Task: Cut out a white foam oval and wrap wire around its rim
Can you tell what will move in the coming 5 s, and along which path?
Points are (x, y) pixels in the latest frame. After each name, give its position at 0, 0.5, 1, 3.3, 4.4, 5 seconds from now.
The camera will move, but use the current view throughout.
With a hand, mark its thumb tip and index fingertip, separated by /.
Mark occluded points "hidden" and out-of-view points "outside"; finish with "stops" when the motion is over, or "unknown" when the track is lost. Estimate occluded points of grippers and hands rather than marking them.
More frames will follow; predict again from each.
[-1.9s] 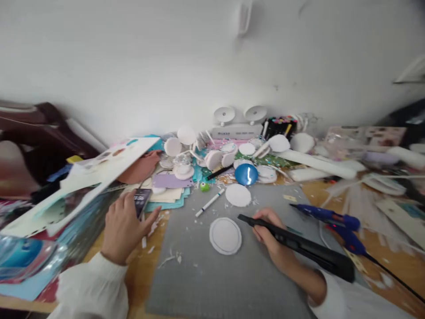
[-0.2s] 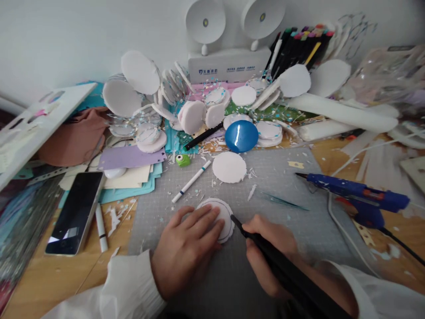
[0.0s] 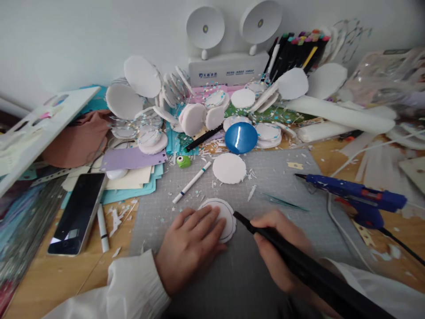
white foam oval with drawn outline: (219, 220) (207, 253) (208, 229) (212, 220) outside outside
black utility knife: (302, 266) (304, 269) (294, 263) (282, 266) outside outside
left hand: (225, 241)/(227, 223) (207, 270)/(230, 232) (214, 267)/(216, 216) (223, 257)/(221, 214) outside unknown
right hand: (259, 235)/(253, 233) (262, 232)/(256, 230) (257, 236)/(253, 229) (250, 218)/(243, 210) outside outside

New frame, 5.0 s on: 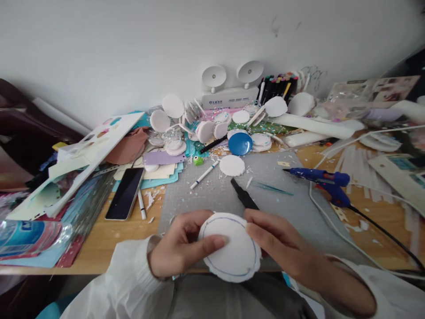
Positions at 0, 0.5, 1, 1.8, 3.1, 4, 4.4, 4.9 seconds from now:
white foam oval with drawn outline: (230, 247) (236, 255) (201, 240) (212, 222) (212, 201) (216, 203) (216, 205) (218, 207)
black utility knife: (247, 200) (247, 200) (247, 200) (247, 200) (254, 194) (233, 202) stops
left hand: (230, 238)/(232, 235) (231, 243)/(237, 244) (203, 229)/(209, 227) (224, 213)/(220, 216) (224, 218)/(210, 189) (228, 223)/(215, 198) (227, 227)/(215, 200) (228, 234)/(218, 203)
right hand: (245, 227)/(258, 250) (247, 226)/(254, 252) (254, 221)/(265, 245) (225, 207)/(234, 223) (259, 203)/(257, 192) (230, 211)/(238, 207) stops

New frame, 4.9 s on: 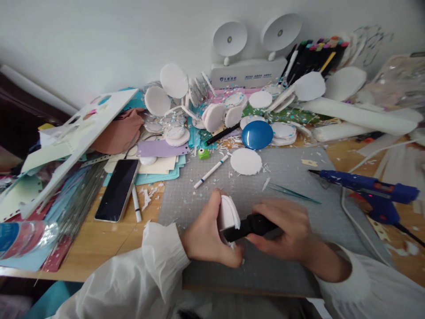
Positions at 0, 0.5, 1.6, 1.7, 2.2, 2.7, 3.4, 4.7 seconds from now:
white foam oval with drawn outline: (228, 217) (232, 229) (228, 216) (228, 218) (229, 224) (230, 230) (229, 213) (222, 218)
black utility knife: (254, 226) (256, 227) (260, 217) (260, 220) (262, 223) (265, 215) (265, 214) (262, 218)
left hand: (241, 253)/(229, 211) (243, 261)/(230, 214) (243, 248)/(234, 197) (240, 249)/(233, 199) (237, 255)/(230, 204) (237, 253)/(230, 214) (249, 244)/(233, 184) (234, 244)/(228, 196)
right hand: (247, 231)/(255, 220) (248, 231)/(255, 220) (252, 222)/(258, 213) (252, 228)/(257, 217) (256, 232)/(258, 218) (257, 223)/(260, 214) (257, 220)/(261, 212) (253, 224)/(262, 215)

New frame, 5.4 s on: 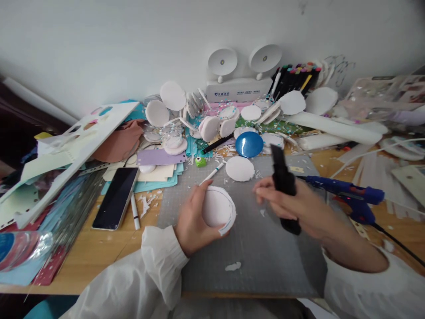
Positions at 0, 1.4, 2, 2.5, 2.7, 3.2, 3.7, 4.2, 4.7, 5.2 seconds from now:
white foam oval with drawn outline: (218, 208) (219, 212) (223, 215) (222, 219) (222, 221) (223, 223) (225, 226) (224, 219) (230, 224) (221, 211)
black utility knife: (284, 186) (267, 207) (251, 225) (254, 219) (254, 219) (255, 222) (255, 226) (260, 212) (259, 219) (262, 205)
left hand: (226, 222)/(214, 182) (236, 230)/(216, 202) (236, 242)/(223, 210) (235, 244)/(223, 214) (236, 245)/(223, 212) (235, 249)/(227, 212) (233, 254)/(228, 213) (235, 245)/(226, 198) (235, 254)/(232, 209) (235, 231)/(224, 196)
right hand: (253, 190)/(255, 193) (256, 211)/(259, 210) (241, 232)/(255, 226) (243, 228)/(255, 222) (244, 227)/(255, 221) (246, 231)/(256, 222) (245, 234)/(255, 225) (250, 216)/(259, 211) (250, 222)/(261, 217) (247, 211)/(259, 206)

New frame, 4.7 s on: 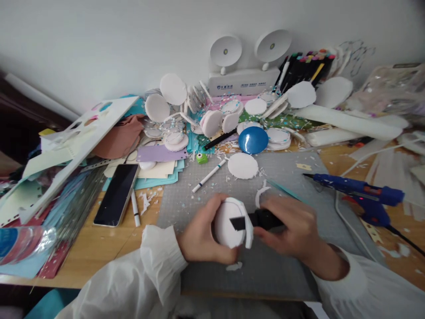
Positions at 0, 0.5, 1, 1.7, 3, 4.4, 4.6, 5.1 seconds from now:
white foam oval with drawn outline: (230, 223) (222, 210) (232, 209) (224, 210) (227, 213) (229, 218) (230, 217) (227, 213)
black utility knife: (262, 219) (265, 204) (258, 235) (252, 226) (254, 228) (261, 217) stops
left hand: (236, 254)/(233, 208) (236, 230)/(224, 194) (236, 228)/(227, 187) (229, 231)/(219, 195) (244, 248)/(225, 197) (241, 249)/(232, 196) (240, 244)/(235, 192) (230, 237)/(228, 191)
right hand: (252, 222)/(263, 217) (249, 210)/(262, 205) (247, 220)/(256, 226) (245, 233)/(255, 226) (249, 232)/(258, 227) (254, 223)/(261, 217) stops

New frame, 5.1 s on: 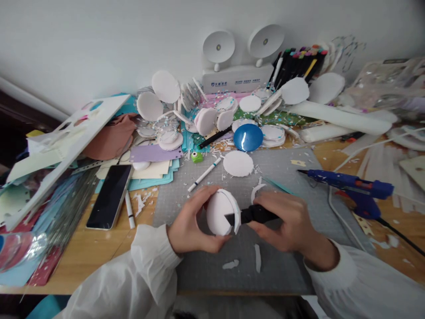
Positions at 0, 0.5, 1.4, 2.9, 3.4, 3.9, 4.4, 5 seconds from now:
white foam oval with drawn outline: (222, 213) (210, 200) (225, 220) (216, 210) (229, 213) (227, 215) (228, 218) (227, 227)
black utility knife: (257, 214) (257, 205) (276, 205) stops
left hand: (226, 237)/(223, 190) (222, 219)/(207, 181) (226, 239)/(230, 200) (227, 233)/(218, 179) (237, 242)/(219, 187) (233, 234)/(229, 195) (231, 225)/(234, 212) (213, 227)/(239, 207)
right hand: (249, 222)/(258, 217) (247, 209)/(257, 207) (238, 226)/(248, 233) (243, 229)/(249, 239) (246, 217)/(255, 236) (247, 215)/(253, 234) (246, 220)/(250, 238) (248, 215)/(247, 213)

